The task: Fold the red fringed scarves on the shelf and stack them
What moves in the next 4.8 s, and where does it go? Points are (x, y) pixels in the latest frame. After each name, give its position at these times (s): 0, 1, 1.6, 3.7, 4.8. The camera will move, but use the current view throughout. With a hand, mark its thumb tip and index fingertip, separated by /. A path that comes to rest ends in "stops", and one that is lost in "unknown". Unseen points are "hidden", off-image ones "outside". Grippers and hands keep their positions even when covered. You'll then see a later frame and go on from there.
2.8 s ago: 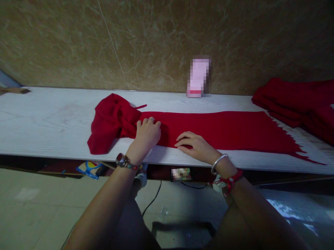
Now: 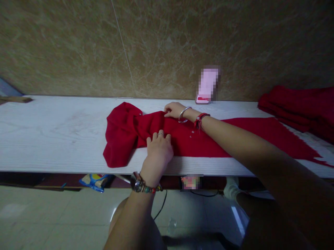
red fringed scarf: (180, 138) (181, 141) (186, 136) (182, 138) (184, 137)
left hand: (169, 143)/(168, 138) (172, 141)/(164, 130) (180, 135)/(177, 127) (69, 111)/(69, 102) (105, 135)/(103, 118)
right hand: (166, 116)/(164, 115) (174, 132)/(170, 124) (188, 143)/(187, 131) (202, 147)/(195, 137) (202, 147)/(195, 137)

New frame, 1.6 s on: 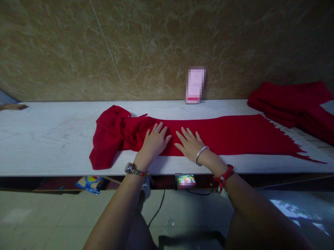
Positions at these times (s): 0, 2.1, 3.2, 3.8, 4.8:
left hand: (168, 136)/(165, 128) (57, 117)/(58, 109) (92, 139)/(91, 122) (165, 134)/(167, 128) (132, 128)/(134, 128)
right hand: (175, 143)/(175, 131) (189, 147)/(184, 137) stops

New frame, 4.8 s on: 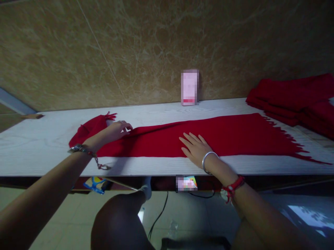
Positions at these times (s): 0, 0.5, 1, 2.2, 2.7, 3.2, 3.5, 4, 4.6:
left hand: (129, 132)/(132, 132) (125, 120)/(127, 122) (133, 126)/(133, 127) (134, 122)/(136, 123) (134, 127)/(141, 124) (134, 134)/(140, 127) (120, 130)/(125, 126) (120, 132)/(123, 131) (134, 132)/(135, 126)

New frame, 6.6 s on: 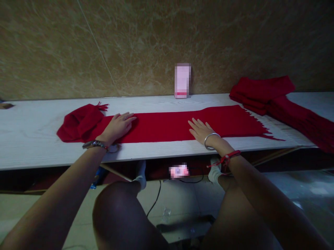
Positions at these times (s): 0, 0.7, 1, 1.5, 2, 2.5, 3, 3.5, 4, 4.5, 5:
red fringed scarf: (168, 127) (168, 127) (168, 127) (168, 127) (168, 127) (171, 126) (170, 125) (170, 125) (171, 127) (175, 126) (170, 127)
left hand: (132, 123)/(137, 118) (142, 128)/(137, 121) (138, 129)/(134, 122) (140, 131)/(143, 125) (163, 140)/(165, 135) (166, 138)/(168, 137) (169, 140)/(169, 136) (163, 138)/(166, 137) (165, 141)/(168, 143) (170, 136)/(173, 131) (171, 137)/(165, 125)
right hand: (190, 130)/(188, 122) (191, 131)/(187, 123) (178, 131)/(175, 121) (176, 140)/(169, 133) (182, 139)/(178, 140) (178, 139)/(177, 141) (182, 135)/(174, 133) (182, 136)/(179, 138) (180, 140)/(178, 142) (184, 143)/(178, 145) (175, 134)/(173, 125)

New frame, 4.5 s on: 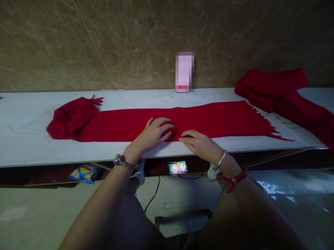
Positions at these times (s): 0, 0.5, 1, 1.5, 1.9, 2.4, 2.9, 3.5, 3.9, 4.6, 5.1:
red fringed scarf: (175, 123) (169, 124) (169, 124) (169, 124) (169, 124) (169, 124) (163, 123) (163, 122) (187, 103) (212, 125) (207, 113)
left hand: (168, 134)/(173, 128) (170, 135)/(164, 122) (156, 127)/(144, 117) (155, 124)/(147, 115) (158, 117)/(154, 109) (156, 115)/(151, 109) (157, 111)/(159, 108) (160, 110)/(162, 110) (185, 74)/(188, 72) (237, 101)/(239, 101) (236, 132)/(235, 119)
right hand: (184, 142)/(177, 144) (174, 132)/(172, 122) (190, 127)/(190, 118) (183, 129)/(181, 120) (172, 123)/(171, 114) (192, 116)/(194, 109) (169, 139)/(165, 138) (166, 133)/(167, 139) (220, 99)/(210, 102) (279, 126)/(266, 121) (277, 129)/(264, 120)

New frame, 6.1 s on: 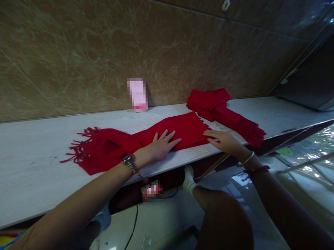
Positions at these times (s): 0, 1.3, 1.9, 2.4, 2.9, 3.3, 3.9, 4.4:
red fringed scarf: (151, 136) (148, 136) (162, 141) (153, 141) (151, 133) stops
left hand: (169, 150)/(180, 139) (177, 127)/(173, 120) (160, 133)/(161, 126) (109, 145)/(106, 137) (94, 143)/(99, 142) (111, 152)/(111, 137) (119, 157)/(121, 143) (109, 152)/(121, 144)
right hand: (208, 136)/(200, 133) (195, 122)/(194, 117) (180, 129)/(178, 123) (167, 130)/(165, 125) (140, 161)/(136, 147) (141, 152)/(136, 147) (144, 152)/(138, 137) (151, 146)/(139, 135)

